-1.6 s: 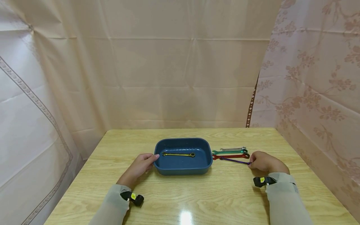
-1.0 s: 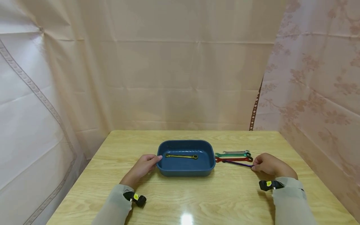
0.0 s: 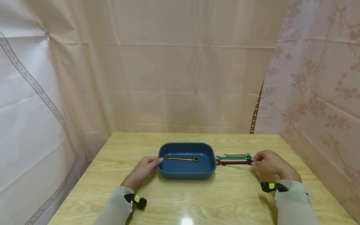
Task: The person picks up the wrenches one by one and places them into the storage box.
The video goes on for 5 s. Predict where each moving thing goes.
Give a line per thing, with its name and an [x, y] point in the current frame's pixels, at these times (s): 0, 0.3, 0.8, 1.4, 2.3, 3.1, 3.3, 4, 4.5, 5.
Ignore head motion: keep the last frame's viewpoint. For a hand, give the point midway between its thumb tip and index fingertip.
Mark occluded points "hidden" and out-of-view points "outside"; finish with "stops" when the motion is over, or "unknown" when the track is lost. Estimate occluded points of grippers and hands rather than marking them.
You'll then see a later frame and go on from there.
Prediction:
purple wrench: [238, 162] [238, 161] [238, 156] [239, 150] [237, 148] [234, 147] [232, 147] [225, 147] [221, 148] [216, 149]
right hand: [254, 164] [253, 162] [253, 158] [253, 152] [252, 149] [248, 146] [245, 146] [238, 144] [233, 145] [229, 144]

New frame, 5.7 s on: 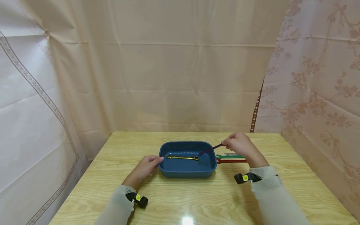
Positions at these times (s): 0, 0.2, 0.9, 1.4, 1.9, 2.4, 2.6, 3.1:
purple wrench: [212, 149] [209, 151] [206, 153] [205, 153] [204, 153] [203, 151] [202, 151] [198, 152]
right hand: [223, 142] [221, 143] [216, 145] [218, 147] [216, 147] [216, 146] [214, 146] [210, 146]

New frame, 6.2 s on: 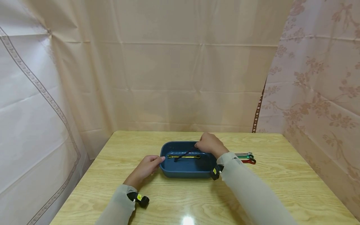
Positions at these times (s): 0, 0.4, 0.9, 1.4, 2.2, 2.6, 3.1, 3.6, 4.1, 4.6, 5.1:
right hand: [200, 147] [198, 151] [196, 154] [196, 157] [197, 159] [197, 158] [197, 158] [198, 155] [195, 155] [199, 154] [205, 152]

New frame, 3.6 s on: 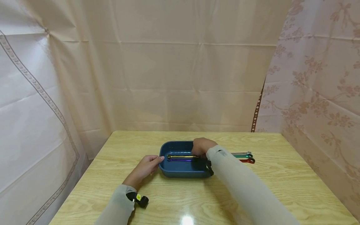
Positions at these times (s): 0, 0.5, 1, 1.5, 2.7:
right hand: [197, 154] [195, 155] [199, 153] [204, 151] [226, 151]

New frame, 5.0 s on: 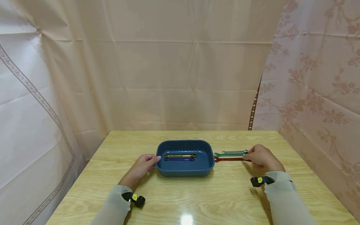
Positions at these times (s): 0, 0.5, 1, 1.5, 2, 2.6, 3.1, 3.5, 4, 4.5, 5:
red wrench: [233, 159] [233, 159] [233, 159] [233, 159] [233, 160] [232, 161] [232, 161] [232, 160] [231, 159] [230, 155] [230, 152]
right hand: [246, 159] [248, 161] [250, 161] [250, 162] [249, 162] [248, 164] [249, 164] [248, 164] [246, 166] [246, 159] [242, 152]

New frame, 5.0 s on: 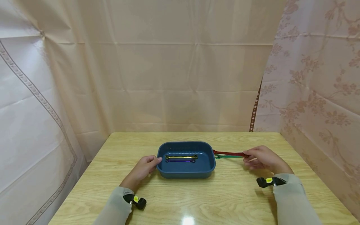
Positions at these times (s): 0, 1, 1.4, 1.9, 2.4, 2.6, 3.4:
red wrench: [231, 154] [230, 145] [227, 142] [224, 140] [218, 141] [215, 142] [204, 148]
right hand: [243, 153] [244, 143] [243, 141] [240, 139] [233, 138] [229, 139] [217, 143]

